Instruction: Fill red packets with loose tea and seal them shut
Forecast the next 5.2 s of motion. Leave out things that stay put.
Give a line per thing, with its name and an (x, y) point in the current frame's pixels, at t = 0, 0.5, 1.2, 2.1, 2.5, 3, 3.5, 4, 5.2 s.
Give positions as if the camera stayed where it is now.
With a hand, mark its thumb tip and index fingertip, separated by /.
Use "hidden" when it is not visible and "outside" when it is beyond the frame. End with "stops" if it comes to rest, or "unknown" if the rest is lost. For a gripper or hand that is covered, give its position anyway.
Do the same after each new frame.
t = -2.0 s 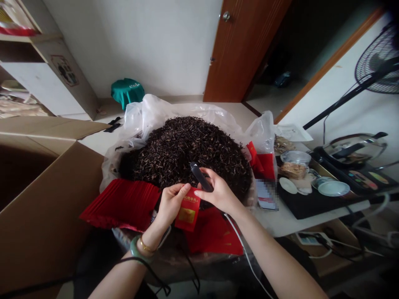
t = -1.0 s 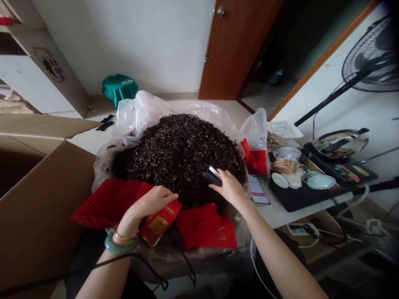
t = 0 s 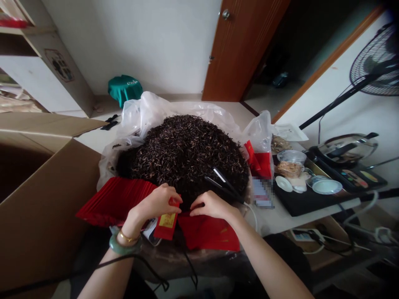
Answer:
red packet with gold label: (195, 218) (191, 201) (189, 200) (197, 189) (194, 186) (192, 192) (193, 191) (187, 192) (178, 181)
left hand: (179, 209)/(182, 206) (186, 204)/(188, 196) (188, 187)/(190, 188) (187, 188)/(192, 187) (184, 183)/(186, 183) (179, 180)/(180, 186) (193, 197)/(199, 181) (184, 194)/(188, 179) (179, 188)/(178, 172)
right hand: (189, 215)/(187, 211) (196, 196)/(193, 200) (196, 188)/(191, 183) (203, 188)/(207, 197) (202, 188)/(194, 186) (198, 190)/(188, 187) (193, 196)/(184, 187) (189, 196)/(178, 188) (192, 200)/(183, 185)

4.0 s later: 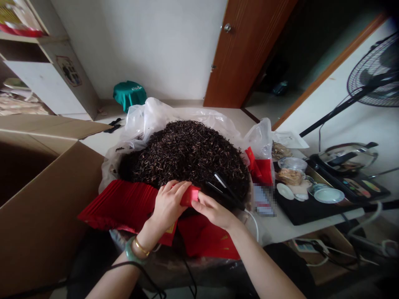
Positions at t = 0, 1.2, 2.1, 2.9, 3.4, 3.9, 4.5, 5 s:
red packet with gold label: (189, 196) (179, 185) (178, 184) stops
left hand: (185, 198)/(189, 183) (181, 192)/(180, 176) (179, 189)/(178, 175) (180, 190)/(179, 176) (184, 191)/(180, 175) (183, 188)/(178, 175) stops
right hand: (191, 200)/(180, 192) (193, 205)/(184, 190) (190, 203)/(183, 188) (202, 182)/(197, 174) (189, 182)/(178, 172) (197, 181)/(187, 173) (197, 191)/(193, 187) (185, 178)/(180, 172)

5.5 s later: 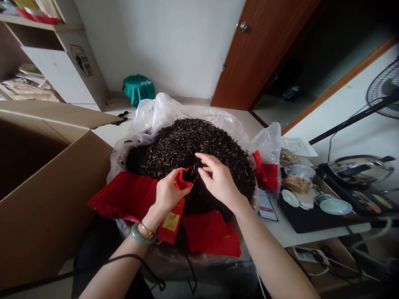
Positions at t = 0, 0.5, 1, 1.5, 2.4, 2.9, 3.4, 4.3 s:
left hand: (189, 184)/(184, 170) (190, 183)/(184, 170) (189, 182)/(181, 168) (189, 182)/(178, 165) (171, 182)/(179, 172) (178, 181)/(184, 176) (178, 179)/(186, 177) (185, 180)/(186, 175)
right hand: (200, 169)/(191, 156) (192, 167)/(184, 165) (201, 177)/(195, 171) (205, 174)/(199, 174) (187, 193)/(190, 193) (188, 190)/(184, 184) (185, 188)/(183, 184) (189, 179)/(189, 180)

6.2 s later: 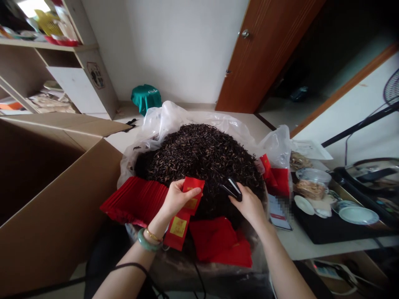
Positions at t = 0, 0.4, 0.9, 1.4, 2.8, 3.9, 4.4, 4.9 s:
black handheld heat sealer: (233, 190) (234, 182) (203, 186) (204, 186) (204, 186) (224, 198) (238, 219) (238, 219)
red packet with gold label: (192, 196) (194, 197) (195, 204) (195, 204) (194, 204) (193, 218) (195, 222) (189, 221)
left hand: (202, 189)/(199, 187) (204, 191)/(201, 189) (208, 196)/(205, 193) (209, 196)/(205, 196) (207, 195)/(204, 192) (191, 191)/(194, 195) (190, 189)/(196, 189) (177, 202)/(185, 188)
right hand: (231, 195)/(235, 184) (229, 190)/(228, 175) (203, 195)/(198, 184) (203, 194)/(199, 185) (203, 194)/(199, 183) (223, 202)/(226, 190) (199, 194)/(201, 197) (200, 199)/(200, 192)

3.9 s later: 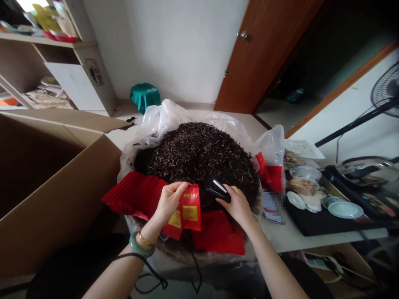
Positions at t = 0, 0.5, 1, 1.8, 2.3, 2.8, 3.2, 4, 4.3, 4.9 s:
black handheld heat sealer: (220, 192) (243, 199) stops
red packet with gold label: (174, 221) (174, 221) (174, 221) (179, 210) (180, 211) (183, 199) (196, 214) hidden hidden hidden
red packet with gold label: (190, 208) (192, 213) (186, 213) (194, 209) (196, 214) (196, 206) (209, 217) hidden hidden hidden
red packet with gold label: hidden hidden hidden hidden hidden hidden hidden hidden (216, 220) (211, 213)
large open cardboard box: (52, 188) (52, 188) (52, 188) (52, 188) (52, 188) (35, 198) (78, 180) stops
left hand: (189, 183)/(192, 188) (188, 182)/(194, 183) (176, 196)/(183, 183) (189, 187)/(189, 183) unknown
right hand: (219, 197)/(222, 186) (196, 186)/(198, 190) (197, 192)/(197, 187) (194, 185)/(195, 183) (194, 191)/(192, 187) (202, 182)/(202, 179) (209, 189)/(209, 186) (224, 188)/(221, 186) (219, 218)/(217, 211) (217, 210)/(214, 203)

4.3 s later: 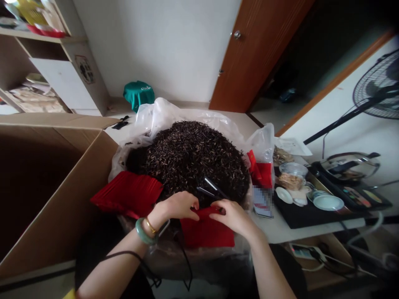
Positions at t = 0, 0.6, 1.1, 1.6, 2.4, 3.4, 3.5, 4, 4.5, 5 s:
red packet with gold label: (206, 215) (201, 209) (196, 189) (193, 194) (191, 199) (198, 197) (199, 198) (194, 199) (186, 189) (193, 190)
left hand: (198, 217)/(199, 212) (191, 198)/(194, 204) (193, 186)/(189, 195) (188, 187)/(191, 193) unknown
right hand: (209, 214)/(208, 207) (207, 206)/(205, 199) (204, 188)/(209, 171) (198, 187)/(196, 191) (198, 201)/(192, 198) (202, 193)/(192, 190) (202, 192)/(190, 190) (201, 190)/(182, 199) (190, 184)/(189, 185) (193, 186)/(192, 189)

